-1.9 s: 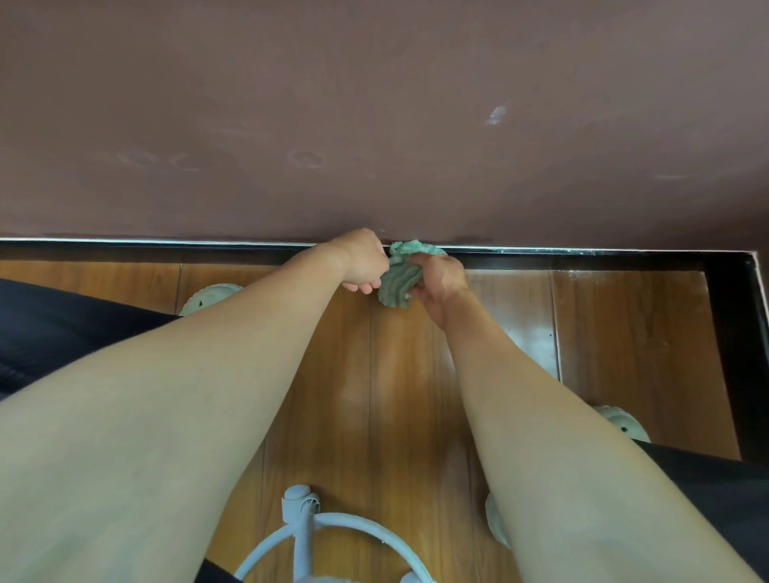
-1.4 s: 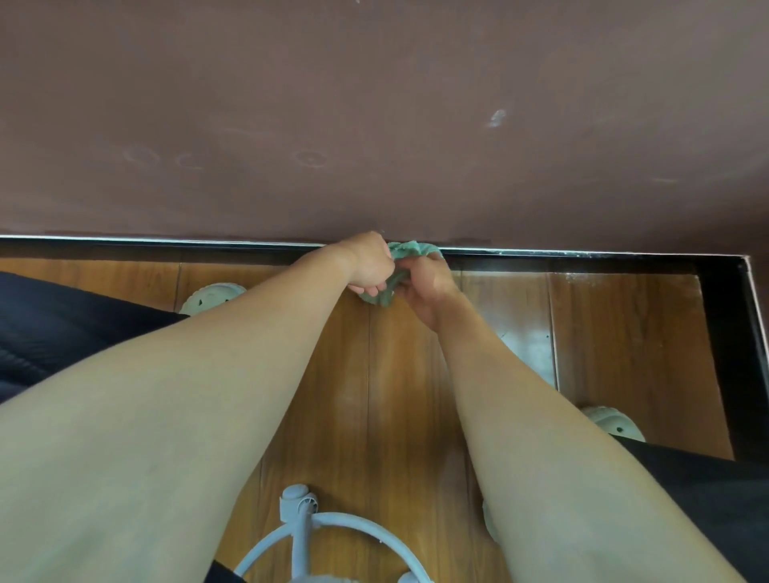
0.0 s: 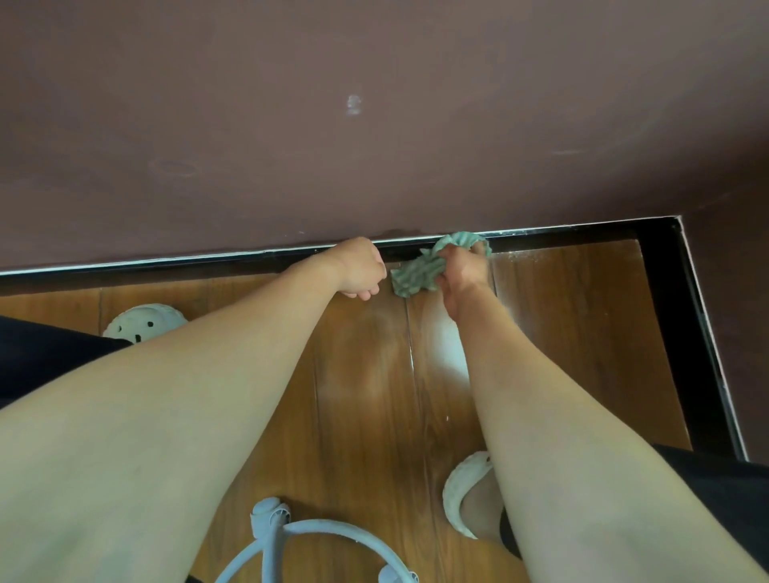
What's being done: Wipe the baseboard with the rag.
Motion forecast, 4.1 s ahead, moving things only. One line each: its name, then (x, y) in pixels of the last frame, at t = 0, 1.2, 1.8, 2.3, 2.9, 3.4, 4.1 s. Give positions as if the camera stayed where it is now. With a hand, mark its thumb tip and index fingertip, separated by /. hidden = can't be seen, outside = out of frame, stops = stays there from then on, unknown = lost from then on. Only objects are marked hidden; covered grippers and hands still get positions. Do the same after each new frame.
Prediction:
light green rag: (433, 262) (419, 257) (427, 254) (433, 253) (460, 287) (517, 260) (502, 241)
left hand: (376, 266)/(383, 278) (373, 265)/(382, 277) (378, 271)/(388, 284) (407, 255)/(409, 269) (436, 254)/(433, 272) (467, 261)/(463, 275) (458, 251)/(453, 265)
right hand: (440, 251)/(451, 237) (423, 247)/(445, 240) (429, 246)/(427, 245) (425, 259)/(424, 251) (470, 283)/(482, 273) (527, 262)/(531, 252) (503, 241)/(510, 235)

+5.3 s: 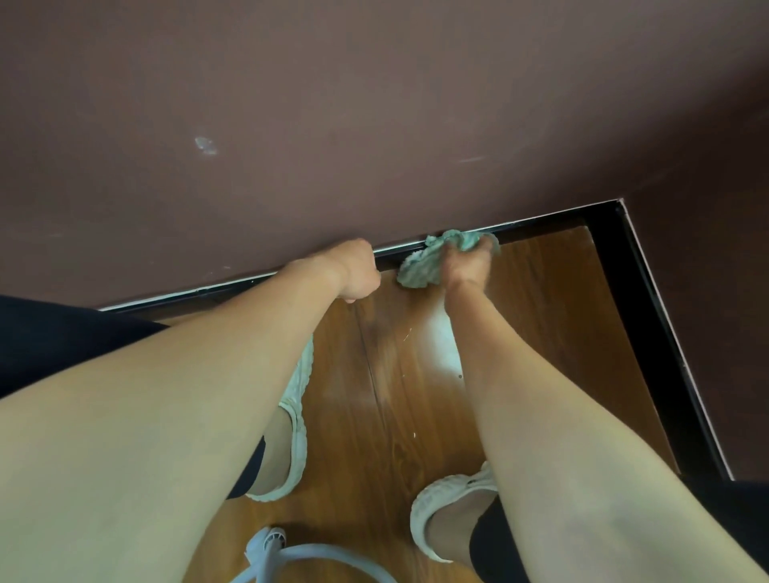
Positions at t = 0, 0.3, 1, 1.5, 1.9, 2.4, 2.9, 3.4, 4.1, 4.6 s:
light green rag: (435, 256) (409, 262) (427, 263) (445, 253) (434, 252) (436, 251) (453, 242) (464, 249) (444, 258) (422, 263)
left hand: (366, 276)/(366, 294) (376, 273)/(380, 289) (384, 270)/(385, 284) (397, 270)/(396, 287) (409, 272)/(410, 287) (416, 273)/(420, 288) (429, 277)/(429, 294) (437, 273)/(435, 288) (405, 270)/(404, 284) (388, 273)/(389, 290)
right hand: (448, 244)/(474, 238) (416, 252)/(441, 237) (448, 252)/(455, 253) (456, 241)/(468, 247) (432, 251)/(450, 242) (426, 254)/(440, 240) (436, 256)/(448, 242) (460, 248)/(473, 235) (454, 249)/(463, 242) (425, 251)/(436, 242)

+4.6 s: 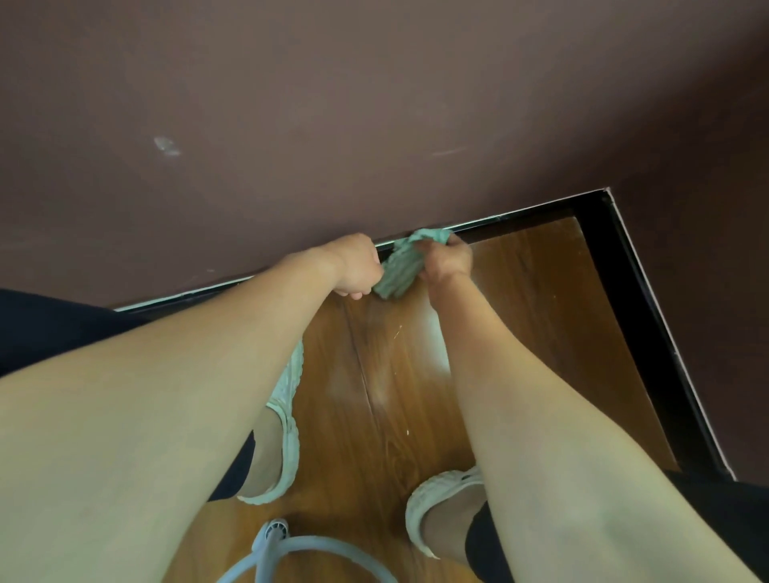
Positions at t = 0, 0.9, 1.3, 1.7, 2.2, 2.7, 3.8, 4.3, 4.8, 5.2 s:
light green rag: (406, 260) (413, 254) (460, 252) (470, 252) (535, 329) (578, 317) (586, 305) (573, 290) (511, 235) (520, 217)
left hand: (370, 270)/(373, 287) (399, 269)/(395, 287) (419, 270)/(416, 283) (440, 274)/(442, 286) (555, 302)/(548, 286) (609, 309)/(578, 295) (581, 267)/(609, 246) (544, 269)/(543, 268) (487, 233)/(458, 250) (508, 257)/(503, 262)
right hand: (409, 247)/(419, 238) (406, 266)/(410, 260) (461, 242)/(473, 247) (468, 250)/(467, 247) (566, 306)/(563, 307) (624, 298)/(610, 294) (603, 334)/(633, 299) (599, 294)/(606, 292) (528, 247)/(527, 241) (511, 220)/(538, 219)

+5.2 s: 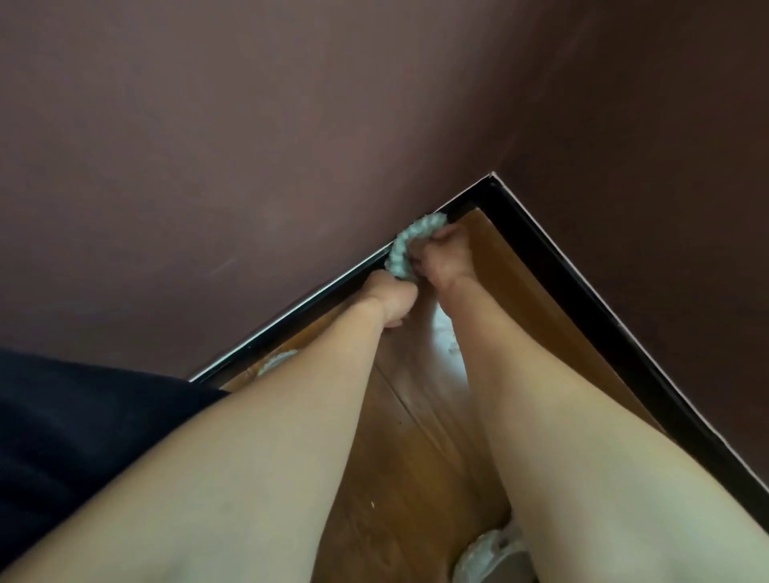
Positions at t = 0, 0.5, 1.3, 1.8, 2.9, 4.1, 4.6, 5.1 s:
light green rag: (410, 240) (418, 246) (398, 250) (437, 222) (461, 223) (461, 224) (467, 206) (461, 208)
left hand: (412, 287)/(413, 290) (396, 283)/(405, 285) (396, 282)/(403, 287) (418, 254)/(423, 262) (424, 249)/(427, 257) (433, 256)/(442, 261) (439, 249)/(447, 253) (446, 259)/(451, 264)
right hand: (402, 246)/(429, 235) (421, 229)/(426, 229) (392, 255)/(398, 252) (442, 235)/(442, 211) (426, 230)/(432, 229) (468, 218)/(473, 208) (481, 202)/(477, 183) (479, 197)/(467, 198)

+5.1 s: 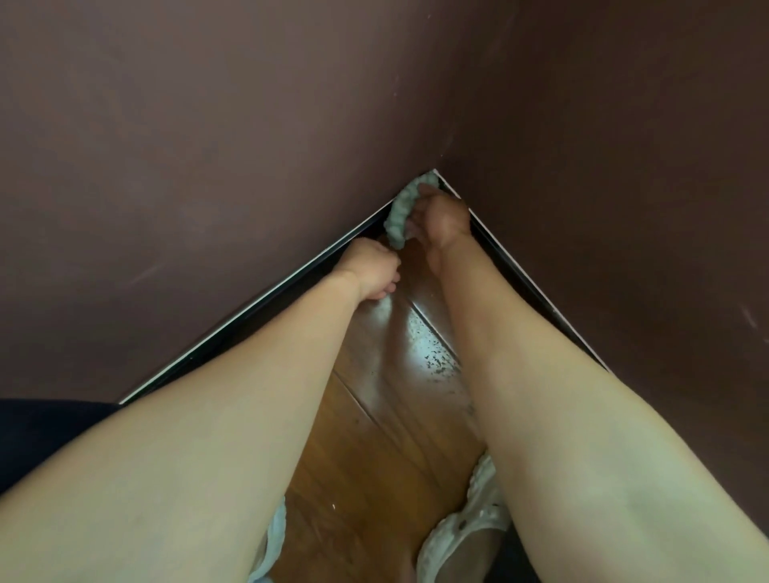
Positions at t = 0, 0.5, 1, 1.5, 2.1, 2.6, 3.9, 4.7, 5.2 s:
light green rag: (405, 207) (415, 252) (513, 330) (463, 302) (455, 217) (475, 234) (469, 238) (496, 276) (491, 268)
left hand: (392, 257)/(398, 261) (411, 289)/(417, 294) (510, 323)/(503, 342) (468, 295)/(464, 286) (466, 223)/(470, 222) (484, 233)/(496, 243) (462, 197)/(475, 203) (503, 264)/(496, 261) (498, 241)/(477, 243)
right hand: (422, 195)/(409, 196) (424, 238)/(436, 240) (516, 340)/(554, 330) (478, 316)/(483, 293) (459, 264)/(460, 218) (470, 280)/(464, 245) (496, 318)/(485, 294) (522, 316)/(523, 301) (524, 328)/(519, 316)

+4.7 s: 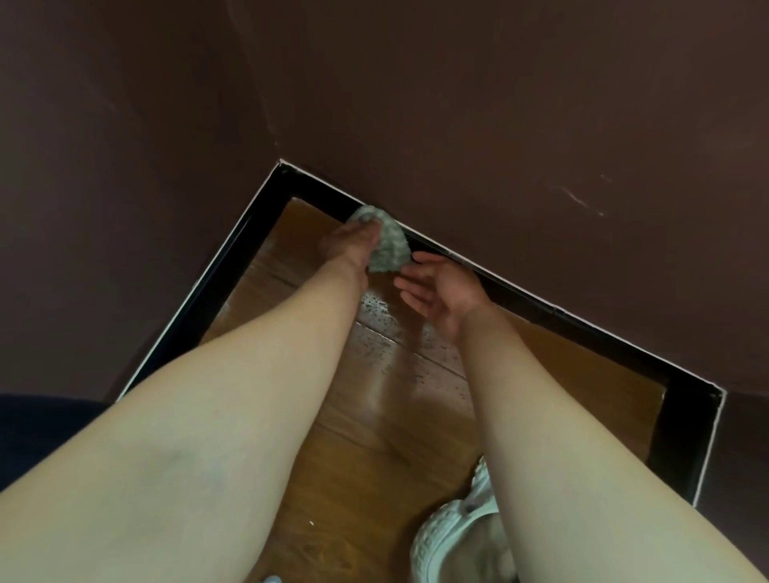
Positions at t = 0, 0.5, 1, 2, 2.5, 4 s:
light green rag: (383, 239) (377, 233) (375, 227) (346, 220) (337, 218) (403, 244)
left hand: (384, 225)/(377, 225) (369, 205)/(356, 214) (354, 205)/(351, 200) (321, 192)/(328, 204) (321, 201)/(327, 203) (386, 214)/(386, 218)
right hand: (411, 270)/(409, 255) (422, 281)/(414, 270) (437, 289)/(426, 282) (410, 291)/(402, 283) (401, 289)/(398, 279) (442, 314)/(438, 310)

